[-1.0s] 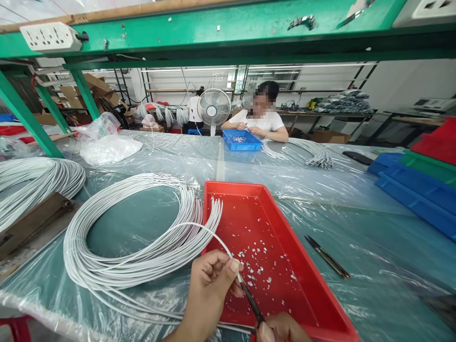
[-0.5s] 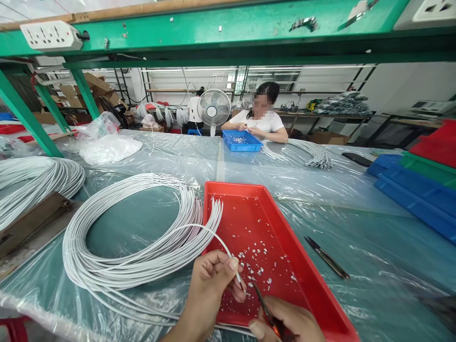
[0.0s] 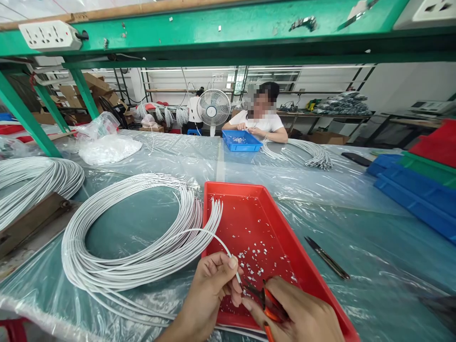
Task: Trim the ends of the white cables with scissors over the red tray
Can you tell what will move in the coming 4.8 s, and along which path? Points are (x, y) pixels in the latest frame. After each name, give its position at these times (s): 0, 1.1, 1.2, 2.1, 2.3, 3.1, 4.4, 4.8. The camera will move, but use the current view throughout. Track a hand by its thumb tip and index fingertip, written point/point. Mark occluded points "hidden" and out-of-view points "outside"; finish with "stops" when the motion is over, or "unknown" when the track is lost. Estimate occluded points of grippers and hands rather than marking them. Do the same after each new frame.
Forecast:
orange-handled scissors: (266, 304) (274, 299) (280, 298) (284, 254) (284, 250) (280, 254) (303, 270) (305, 274)
white cable: hidden hidden hidden hidden hidden (212, 202) (208, 273) (216, 270)
right hand: (249, 298)/(276, 316) (258, 287)/(282, 310) (259, 281)/(285, 303) (265, 244)/(294, 262) (272, 244)/(291, 259) (267, 246)/(285, 261) (277, 257)/(307, 272) (281, 260)/(315, 279)

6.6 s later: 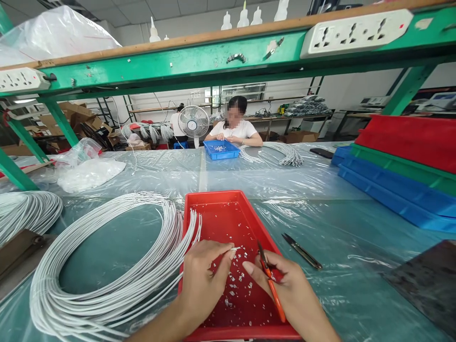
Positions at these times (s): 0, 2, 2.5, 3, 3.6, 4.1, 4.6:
orange-handled scissors: (269, 276) hidden hidden (256, 298) (252, 276) (257, 279) (259, 279)
white cable: (178, 277) (194, 243) (192, 244) (193, 245) (196, 259) (198, 258) (198, 255)
left hand: (232, 255)/(239, 252) (215, 251)/(220, 263) (214, 253)/(221, 262) (214, 254)/(221, 264) (227, 268)/(230, 265) (225, 264)/(229, 272) (224, 263)/(230, 259)

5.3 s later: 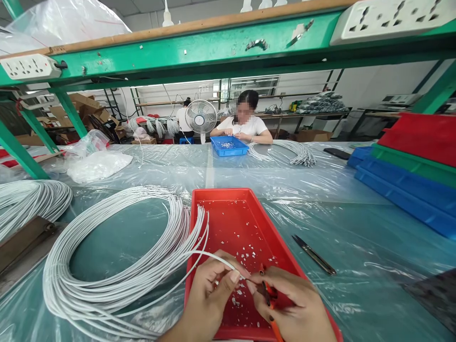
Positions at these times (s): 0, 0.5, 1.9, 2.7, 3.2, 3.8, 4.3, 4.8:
orange-handled scissors: (270, 300) (271, 283) (265, 282) (280, 290) (279, 292) (271, 280) (272, 285) (270, 284)
white cable: (208, 254) (211, 257) (208, 247) (187, 326) hidden hidden hidden hidden
white cable: hidden hidden hidden hidden hidden (222, 240) (241, 268) (243, 272)
left hand: (239, 269)/(254, 273) (251, 280)/(267, 293) (238, 264)/(234, 286) unknown
right hand: (263, 293)/(252, 296) (256, 292)/(258, 300) (263, 274)/(253, 268) (260, 269)/(255, 271) (262, 273)/(255, 270) (253, 269)/(257, 276) (254, 274)/(280, 295) (252, 276)/(281, 296)

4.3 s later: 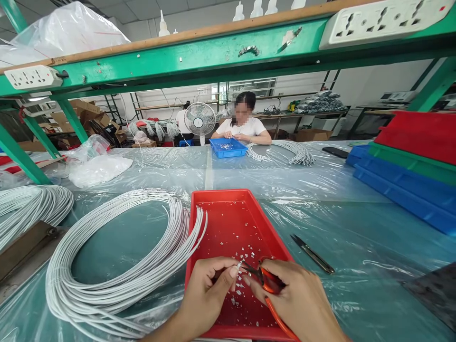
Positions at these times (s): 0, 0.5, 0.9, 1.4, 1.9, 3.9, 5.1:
white cable: (237, 268) (239, 271) (240, 275) (238, 274) (233, 260) (190, 244) (191, 246)
left hand: (240, 265)/(246, 285) (242, 268)/(253, 292) (238, 273)/(245, 284) (238, 270)/(244, 290) (230, 267)/(237, 263) (212, 253)/(214, 273) (213, 256)/(215, 277)

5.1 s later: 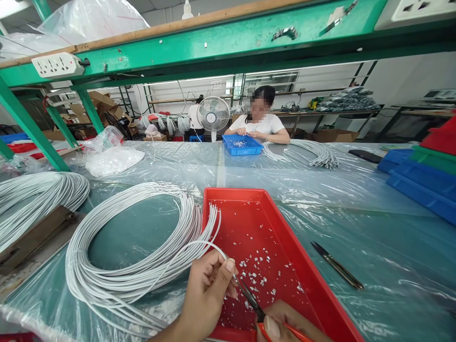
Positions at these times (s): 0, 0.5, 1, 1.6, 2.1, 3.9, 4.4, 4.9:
orange-handled scissors: hidden hidden (279, 315) (281, 288) (277, 278) hidden hidden hidden
white cable: (209, 243) (209, 243) (216, 255) (220, 263) (217, 255) (211, 245) (209, 244) (211, 248)
left hand: (234, 257)/(235, 279) (236, 255)/(238, 277) (247, 271)/(248, 295) (255, 281)/(273, 295) (242, 262)/(247, 275) (235, 260)/(228, 284) (236, 257)/(226, 281) (238, 259)/(234, 281)

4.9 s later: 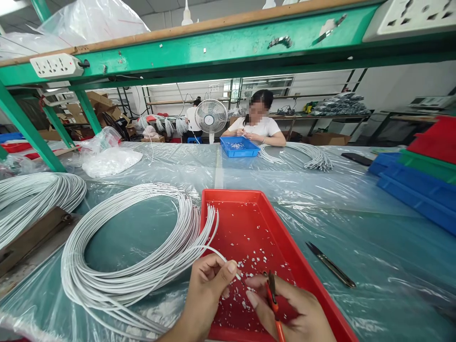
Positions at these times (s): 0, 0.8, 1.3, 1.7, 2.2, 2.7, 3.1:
orange-handled scissors: hidden (296, 308) (292, 296) (291, 295) (289, 296) (285, 287) (286, 286)
white cable: (209, 248) (251, 277) (252, 280) stops
left hand: (236, 259)/(233, 280) (253, 293)/(255, 282) (251, 284)/(258, 284) (246, 282)/(255, 282) (246, 283)/(255, 284) (250, 284)/(261, 286) (254, 280)/(259, 311)

